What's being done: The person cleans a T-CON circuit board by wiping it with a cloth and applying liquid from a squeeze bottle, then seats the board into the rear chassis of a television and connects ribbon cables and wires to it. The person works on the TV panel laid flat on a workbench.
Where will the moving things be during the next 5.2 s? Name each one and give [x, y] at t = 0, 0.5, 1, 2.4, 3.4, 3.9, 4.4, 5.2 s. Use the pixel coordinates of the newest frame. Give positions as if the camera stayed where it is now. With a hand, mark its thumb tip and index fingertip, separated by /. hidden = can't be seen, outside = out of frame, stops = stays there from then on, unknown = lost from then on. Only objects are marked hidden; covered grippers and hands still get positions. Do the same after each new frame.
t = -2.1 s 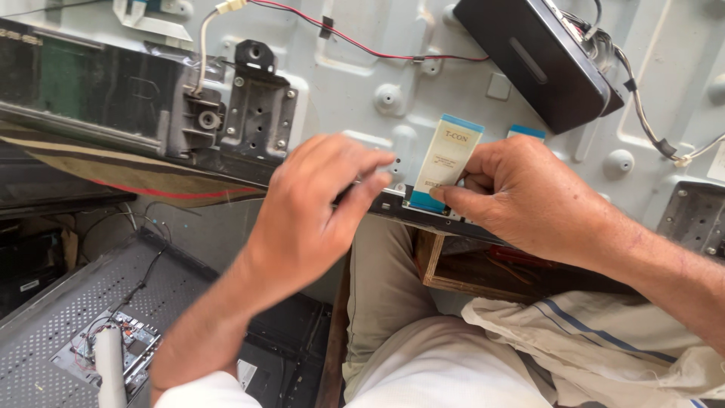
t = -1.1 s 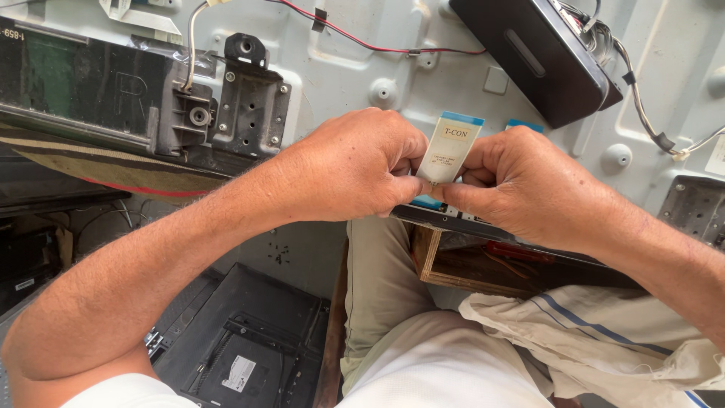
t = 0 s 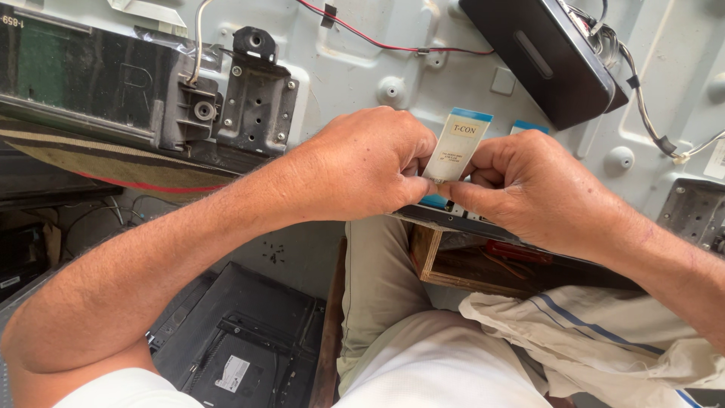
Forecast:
left hand: [426, 189]/[427, 181] [421, 185]/[422, 177] [424, 187]/[424, 180] [421, 187]/[418, 180] [440, 169]/[413, 175] [442, 155]/[414, 166] [443, 159]/[417, 171] [448, 161]/[430, 172]
right hand: [440, 188]/[445, 192] [444, 186]/[451, 193] [442, 187]/[453, 194] [441, 190]/[448, 197] [467, 202]/[475, 190] [463, 208]/[467, 195] [461, 180]/[463, 170] [447, 183]/[457, 195]

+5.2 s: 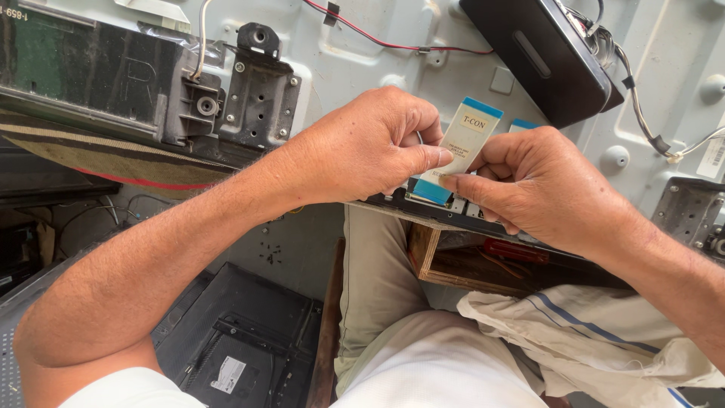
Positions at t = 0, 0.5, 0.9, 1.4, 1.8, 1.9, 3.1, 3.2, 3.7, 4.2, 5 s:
white T-CON ribbon cable with blue ends: [457, 151] [456, 154] [458, 158] [455, 156] [451, 152] [451, 153] [449, 159] [450, 163] [449, 160] [447, 162] [447, 167]
left hand: [447, 158]/[429, 169] [445, 160]/[430, 172] [434, 176]/[421, 180] [427, 174]/[415, 180] [422, 175]/[413, 186] [422, 175]/[413, 186] [401, 185]/[396, 193] [412, 181]/[406, 183] [388, 213]/[396, 195] [378, 222]/[392, 199] [375, 228]/[398, 196]
right hand: [445, 180]/[454, 193] [445, 183]/[441, 178] [440, 182]/[439, 188] [433, 181]/[459, 205] [432, 186]/[438, 193] [432, 187]/[440, 193] [433, 195]/[464, 216] [430, 195]/[467, 216] [431, 194]/[475, 216] [427, 194]/[463, 218] [427, 196]/[445, 198]

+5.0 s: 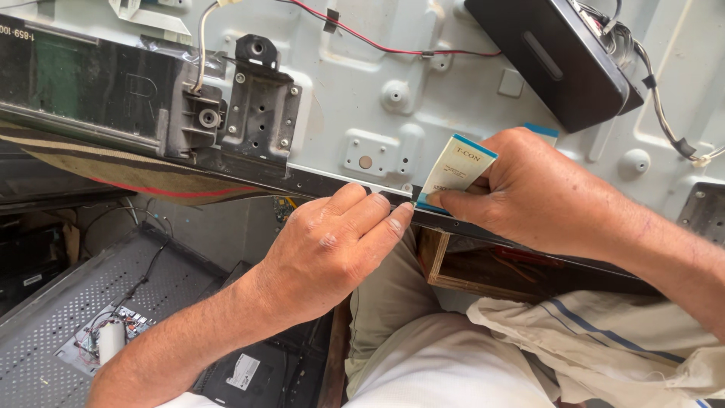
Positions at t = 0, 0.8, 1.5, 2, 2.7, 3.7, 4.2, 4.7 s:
left hand: [381, 236]/[403, 203] [385, 235]/[410, 202] [392, 223]/[406, 205] [406, 211]/[401, 198] [411, 208]/[399, 192] [379, 141]/[381, 137] [409, 218]/[407, 204] [442, 233]/[441, 217]
right hand: [434, 202]/[453, 203] [448, 191]/[466, 194] [469, 213]/[474, 202] [457, 219]/[450, 198] [451, 214]/[459, 200] [558, 137]/[554, 132] [597, 128]/[590, 109] [528, 230]/[530, 218]

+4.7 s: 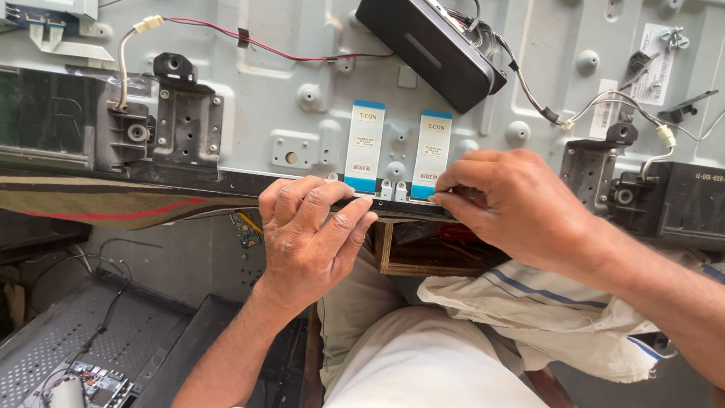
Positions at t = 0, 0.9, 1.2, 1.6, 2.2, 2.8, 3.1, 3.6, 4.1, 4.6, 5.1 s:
black plastic module with wires: [426, 48] [432, 32] outside [467, 13] [464, 44] stops
blue T-CON circuit board: [245, 229] [245, 229] [245, 229] [245, 229] [245, 229] [245, 229] [245, 229] [245, 229] [244, 227] [191, 266] [314, 241]
left hand: [370, 214]/[365, 199] [369, 203]/[366, 186] [368, 202]/[367, 187] [366, 203]/[365, 187] [353, 214]/[353, 205] [180, 315]/[192, 308] [181, 282]/[187, 285] [216, 248]/[188, 247] [219, 240]/[198, 238] [178, 278]/[148, 285] [293, 363]/[245, 310]
right hand: [445, 202]/[445, 192] [466, 75]/[484, 36] [519, 30]/outside [509, 42]/[522, 3] [678, 31]/[679, 25] [329, 324]/[329, 313] [300, 297]/[300, 290] [297, 277]/[300, 280] [293, 274]/[294, 278] [243, 289]/[241, 292] [481, 361]/[470, 351]

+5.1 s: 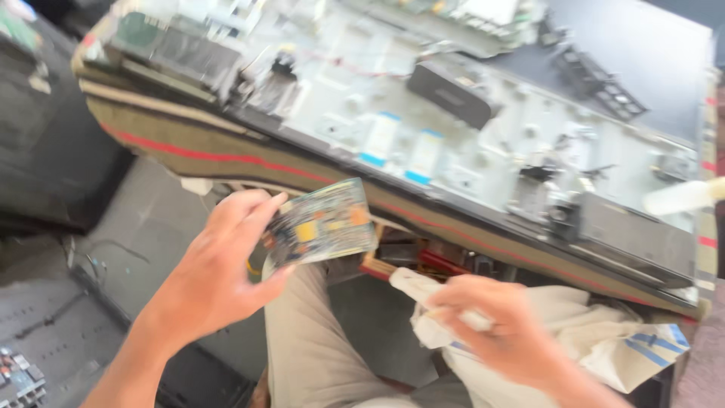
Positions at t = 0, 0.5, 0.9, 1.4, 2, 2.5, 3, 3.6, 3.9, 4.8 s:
black plastic module with wires: [451, 94] [451, 94] [438, 95] [417, 148] [376, 201] [380, 194] stops
blue T-CON circuit board: [319, 224] [360, 16] [318, 74] [310, 103] [392, 98] [433, 102] [435, 105] [424, 132] stops
left hand: [286, 270]/[276, 197] [361, 87]/outside [305, 132]/[304, 52] [282, 167]/[282, 81] [355, 143]/[369, 72] [382, 113]/[406, 45] [371, 93]/[382, 25] [376, 117]/[371, 112] [385, 143]/[367, 130] [402, 157]/[376, 167]
right hand: [437, 315]/[429, 303] [514, 135]/[529, 109] [456, 131]/[473, 112] [458, 187]/[470, 162] [407, 246]/[411, 227] [461, 131]/[495, 53] [438, 133]/[455, 68] [425, 154]/[434, 100] [427, 154]/[434, 105] [430, 150]/[445, 82]

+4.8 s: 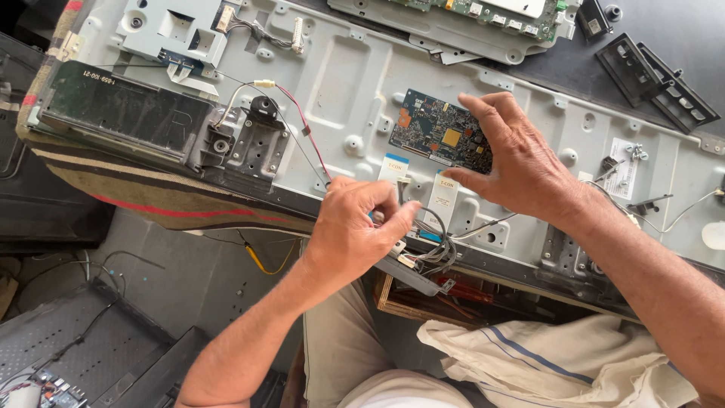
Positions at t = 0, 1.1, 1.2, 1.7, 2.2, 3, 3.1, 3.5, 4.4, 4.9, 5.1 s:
blue T-CON circuit board: [443, 133] [380, 177] [368, 180] [358, 179] [359, 179] [373, 178] [377, 177] [383, 177] [403, 179] [410, 185] [450, 169]
left hand: [418, 209]/[387, 220] [320, 184]/[340, 196] [305, 188]/[325, 198] [291, 187]/[313, 197] [295, 185]/[316, 197] [313, 182]/[332, 196] [318, 181]/[337, 194] [323, 179]/[342, 192] [351, 206]/[358, 201] [358, 205]/[362, 189] [378, 172]/[369, 133]
right hand: [449, 179]/[465, 96] [461, 145]/[434, 130] [458, 149]/[431, 139] [448, 161]/[421, 153] [439, 166]/[415, 158] [441, 168]/[415, 161] [440, 168]/[415, 161] [441, 169]/[416, 162] [447, 192]/[461, 185] [447, 195]/[450, 177] [450, 171]/[450, 146]

